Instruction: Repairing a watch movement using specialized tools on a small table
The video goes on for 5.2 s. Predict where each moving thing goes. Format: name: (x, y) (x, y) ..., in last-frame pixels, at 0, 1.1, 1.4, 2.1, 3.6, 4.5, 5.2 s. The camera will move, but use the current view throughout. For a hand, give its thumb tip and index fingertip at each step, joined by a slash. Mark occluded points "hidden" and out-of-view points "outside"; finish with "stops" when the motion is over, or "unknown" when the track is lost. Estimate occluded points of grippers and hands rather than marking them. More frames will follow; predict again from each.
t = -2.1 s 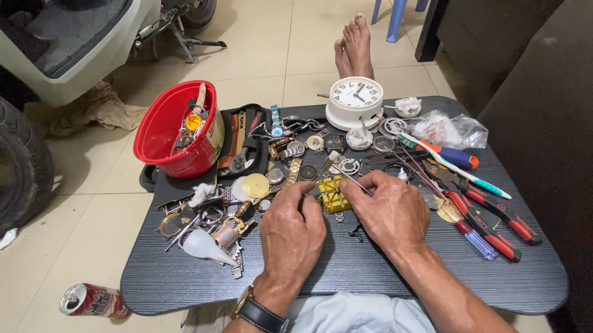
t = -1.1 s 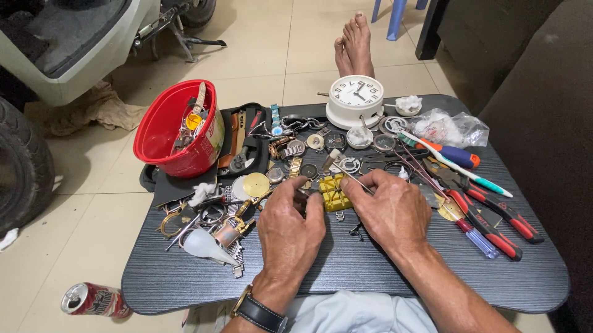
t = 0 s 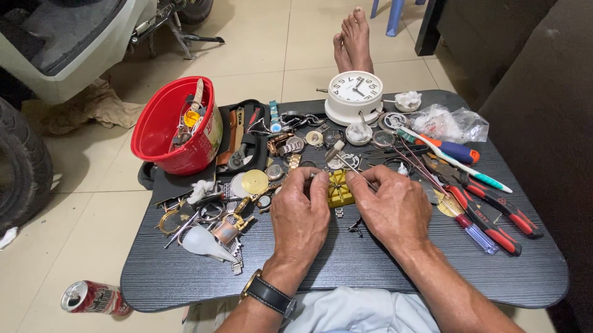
right hand: (354, 174)/(358, 184) (352, 178)/(357, 184) (352, 177)/(357, 184) (352, 178)/(356, 184) (341, 177)/(355, 184) (349, 178)/(354, 182) (350, 179)/(354, 182)

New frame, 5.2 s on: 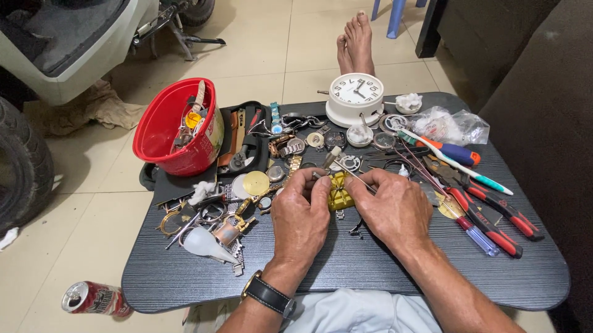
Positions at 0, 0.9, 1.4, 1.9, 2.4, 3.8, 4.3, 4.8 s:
small watchmaker's hammer: (355, 176) (355, 176) (356, 176) (365, 169) (380, 172) (368, 178) (373, 178) (364, 184)
yellow watch band holder block: (338, 191) (340, 191) (343, 192) (349, 190) stops
black metal watch band: (357, 228) (357, 228) (357, 228) (361, 218) (361, 216) (367, 216) stops
thin metal pin punch: (318, 175) (323, 176) (328, 176) (335, 175) (341, 175) stops
left hand: (324, 177)/(326, 173) (328, 178)/(329, 174) (330, 177)/(332, 172) (340, 180)/(339, 179) (343, 186)/(340, 187) (343, 184)/(339, 191) (343, 185)/(339, 190) (342, 186)/(340, 186)
right hand: (352, 181)/(355, 184) (353, 180)/(356, 184) (354, 177)/(356, 186) (373, 172)/(366, 182) (389, 191)/(389, 180) (381, 194)/(377, 186) (389, 192)/(385, 183) (375, 198)/(373, 186)

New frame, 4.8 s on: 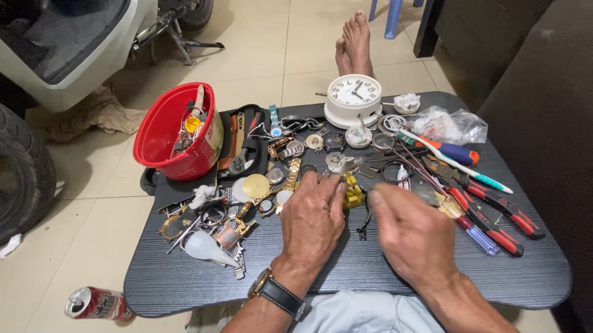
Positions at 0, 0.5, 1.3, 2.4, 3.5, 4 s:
small watchmaker's hammer: (364, 184) (360, 184) (375, 168) (377, 166) (384, 177) (391, 172)
left hand: (342, 186)/(340, 186) (342, 186)/(344, 174) (339, 183)/(344, 177) (347, 184)/(353, 179) (351, 185)/(349, 185) (351, 186)/(350, 184)
right hand: (376, 197)/(373, 186) (372, 196)/(369, 189) (379, 183)/(378, 183) (393, 177)/(380, 183) (396, 188)/(390, 187) (401, 186)/(397, 184)

